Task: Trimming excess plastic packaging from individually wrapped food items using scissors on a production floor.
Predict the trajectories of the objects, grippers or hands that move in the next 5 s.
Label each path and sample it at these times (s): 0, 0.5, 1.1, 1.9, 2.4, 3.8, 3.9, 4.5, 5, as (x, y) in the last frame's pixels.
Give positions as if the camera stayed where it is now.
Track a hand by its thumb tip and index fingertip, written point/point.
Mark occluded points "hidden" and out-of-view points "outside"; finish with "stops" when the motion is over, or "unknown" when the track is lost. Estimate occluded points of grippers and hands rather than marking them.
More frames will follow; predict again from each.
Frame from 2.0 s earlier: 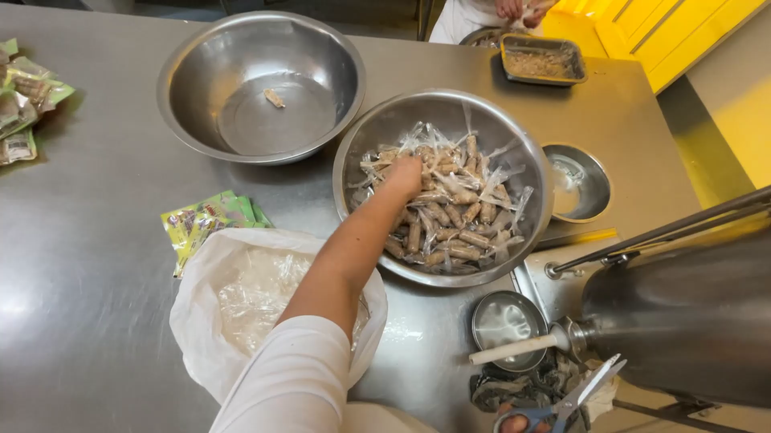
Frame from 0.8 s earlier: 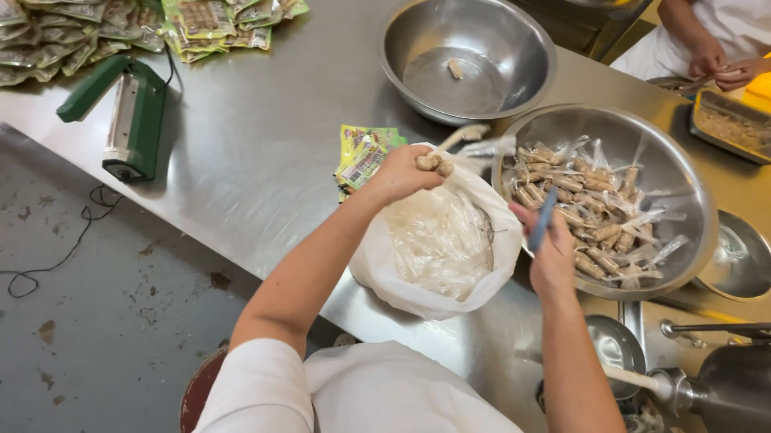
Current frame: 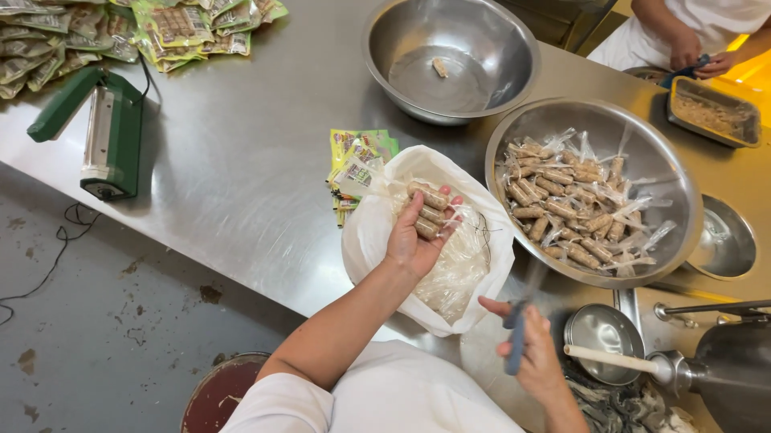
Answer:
blue-handled scissors: (520, 319) (477, 296) (460, 320) (447, 318) (444, 308) (465, 297) (470, 297) (461, 318) (456, 314)
first bunch of wrapped brown rolls: (431, 212) (465, 255) (449, 226) (426, 226) (422, 234) (426, 230) (428, 234) (411, 250) (407, 250)
left hand: (422, 193)/(436, 191) (468, 240)/(482, 239) (439, 206)/(450, 207) (424, 211)/(429, 207) (422, 217)/(426, 215) (438, 225)/(438, 221) (443, 242)/(442, 234) (414, 265)/(430, 253) (410, 263)/(426, 253)
right hand: (495, 344)/(484, 308) (462, 318)/(458, 312) (448, 349)/(448, 354) (440, 338)/(443, 361) (435, 327)/(437, 351) (456, 315)/(447, 341) (463, 320)/(458, 337) (462, 342)/(466, 356) (452, 343)/(462, 350)

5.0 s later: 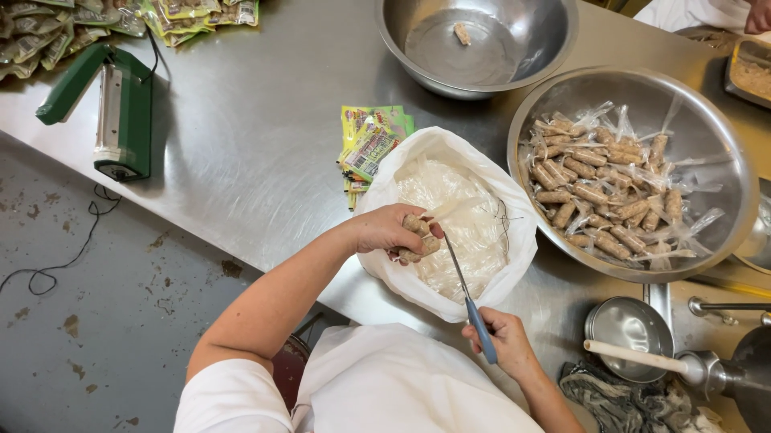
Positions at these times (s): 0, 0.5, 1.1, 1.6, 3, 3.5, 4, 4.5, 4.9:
blue-handled scissors: (469, 300) (460, 292) (454, 297) (474, 300) (535, 325) (540, 333) (538, 323) (502, 294) (446, 299)
first bunch of wrapped brown rolls: (417, 236) (421, 238) (422, 238) (430, 215) (436, 73) stops
second bunch of wrapped brown rolls: hidden hidden hidden hidden hidden hidden (551, 166) (484, 144) (415, 206)
left hand: (420, 249)/(437, 239) (423, 256)/(440, 246) (417, 246)/(430, 236) (432, 231)/(441, 221) (536, 116)/(530, 121) (562, 162)/(565, 161) (540, 178)/(559, 174) (502, 139)/(504, 123) (421, 192)/(413, 184)
right hand: (463, 329)/(473, 337) (452, 321)/(468, 330) (455, 325)/(457, 339) (470, 326)/(474, 344) (520, 341)/(514, 360) (523, 347)/(517, 361) (520, 340)/(516, 355) (494, 325)/(476, 337) (437, 320)/(438, 345)

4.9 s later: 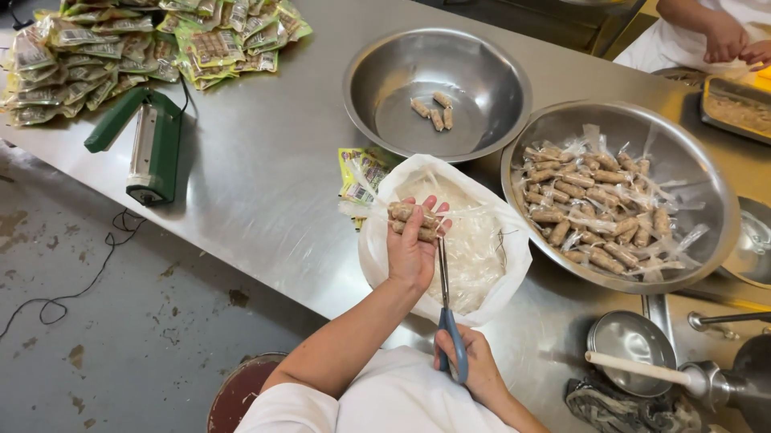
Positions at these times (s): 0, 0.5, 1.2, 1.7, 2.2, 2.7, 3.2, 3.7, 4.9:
second bunch of wrapped brown rolls: (414, 221) (408, 226) (421, 232) (421, 238) (416, 234) (418, 237) (416, 239) (416, 242) (422, 256)
left hand: (420, 208)/(412, 202) (417, 215)/(406, 207) (434, 232)/(422, 213) (430, 238)/(426, 219) (426, 236)/(427, 218) (428, 235)/(427, 217) (424, 237)/(422, 220) (422, 259)/(431, 222) (413, 270)/(434, 232)
right hand: (437, 329)/(439, 355) (435, 330)/(445, 358) (444, 324)/(438, 353) (441, 326)/(437, 353) (441, 326)/(445, 352) (446, 326)/(439, 351) (446, 324)/(441, 352) (445, 338)/(452, 348) (446, 343)/(456, 355)

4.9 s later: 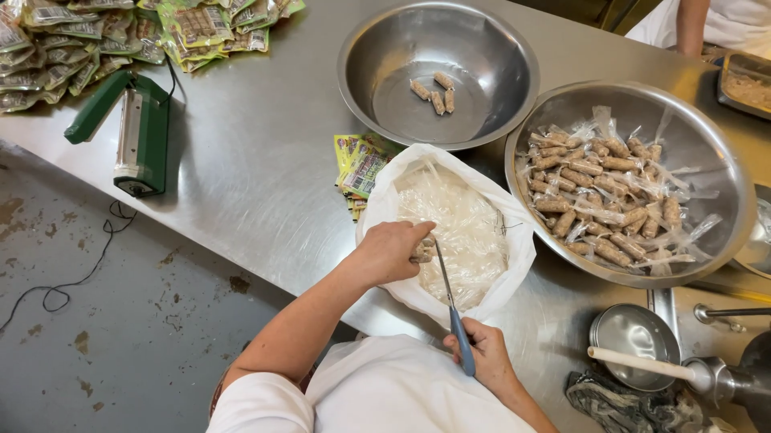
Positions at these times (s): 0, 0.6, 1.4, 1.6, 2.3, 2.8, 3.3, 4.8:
blue-handled scissors: (453, 307) (455, 311) (470, 309) (476, 313) (548, 356) (530, 336) (523, 333) (539, 303)
second bunch of wrapped brown rolls: (422, 249) (423, 261) (428, 221) (443, 110) hidden hidden hidden hidden
third bunch of wrapped brown rolls: hidden hidden hidden hidden hidden hidden (554, 214) (548, 180)
left hand: (412, 264)/(434, 223) (415, 276)/(437, 248) (418, 232)/(443, 217) (436, 155)/(453, 105) (559, 201)/(561, 198) (551, 213)/(564, 204) (546, 228)/(562, 214) (570, 179)/(570, 174)
right hand: (446, 337)/(456, 349) (449, 333)/(454, 351) (462, 331)/(466, 349) (468, 340)/(471, 354) (535, 372)/(522, 394) (519, 354)/(515, 372) (512, 350)/(510, 367) (521, 322)/(512, 346)

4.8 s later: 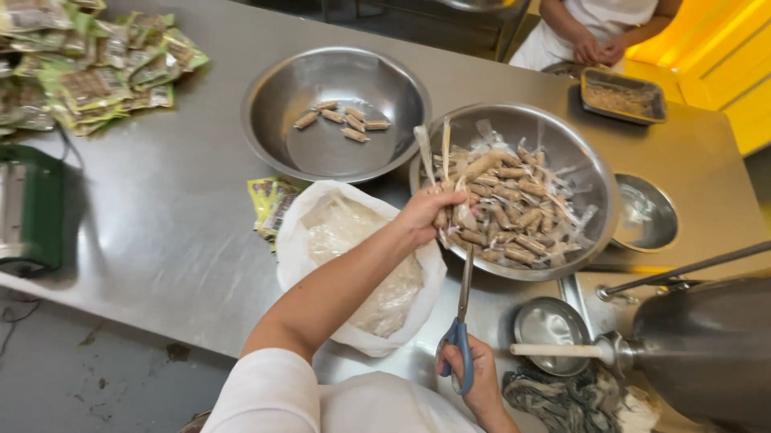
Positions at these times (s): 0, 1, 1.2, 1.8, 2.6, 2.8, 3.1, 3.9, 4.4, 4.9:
blue-handled scissors: (460, 320) (400, 326) (388, 327) (378, 330) (381, 323) (383, 321) (383, 321) (396, 336) (394, 336) (388, 343)
third bunch of wrapped brown rolls: (452, 202) (378, 234) (358, 241) (350, 252) (351, 255) (351, 256) (354, 259) (346, 289) (347, 295) (351, 283)
left hand: (469, 199)/(470, 194) (383, 222)/(379, 209) (363, 230)/(355, 221) (353, 238)/(354, 229) (364, 246)/(349, 239) (362, 246)/(349, 242) (366, 251)/(349, 247) (357, 305)/(367, 289) (358, 309)/(362, 296) (347, 295)/(361, 279)
right hand: (446, 342)/(443, 367) (388, 349)/(392, 368) (380, 348)/(386, 372) (368, 351)/(374, 373) (370, 346)/(374, 364) (371, 342)/(375, 365) (374, 338)/(374, 369) (395, 365)/(402, 380) (388, 365)/(403, 375) (382, 377)/(395, 381)

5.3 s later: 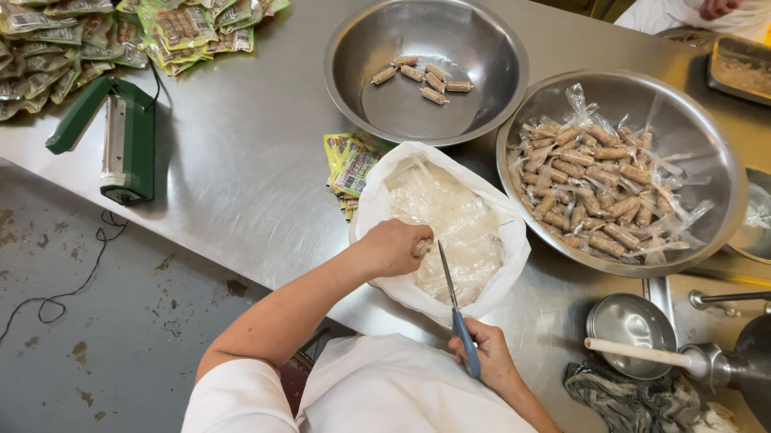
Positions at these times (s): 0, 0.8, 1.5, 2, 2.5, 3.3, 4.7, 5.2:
blue-handled scissors: (457, 310) (541, 351) (546, 341) (547, 338) (483, 312) (435, 313) (449, 292) (451, 291)
fourth bunch of wrapped brown rolls: hidden hidden (563, 148) (577, 142) (467, 198) (397, 227) (414, 222) (414, 222)
left hand: (415, 255)/(428, 243) (546, 190)/(543, 189) (556, 181)/(578, 159) (595, 148)/(603, 144) (482, 180)/(464, 178) (396, 207)/(391, 210) (424, 209)/(412, 204) (425, 205)/(413, 202)
right hand: (450, 339)/(457, 348) (526, 368)/(520, 383) (529, 359)/(530, 370) (532, 353)/(526, 367) (478, 336)/(468, 353) (429, 335)/(435, 354) (442, 314)/(441, 336) (445, 313)/(446, 337)

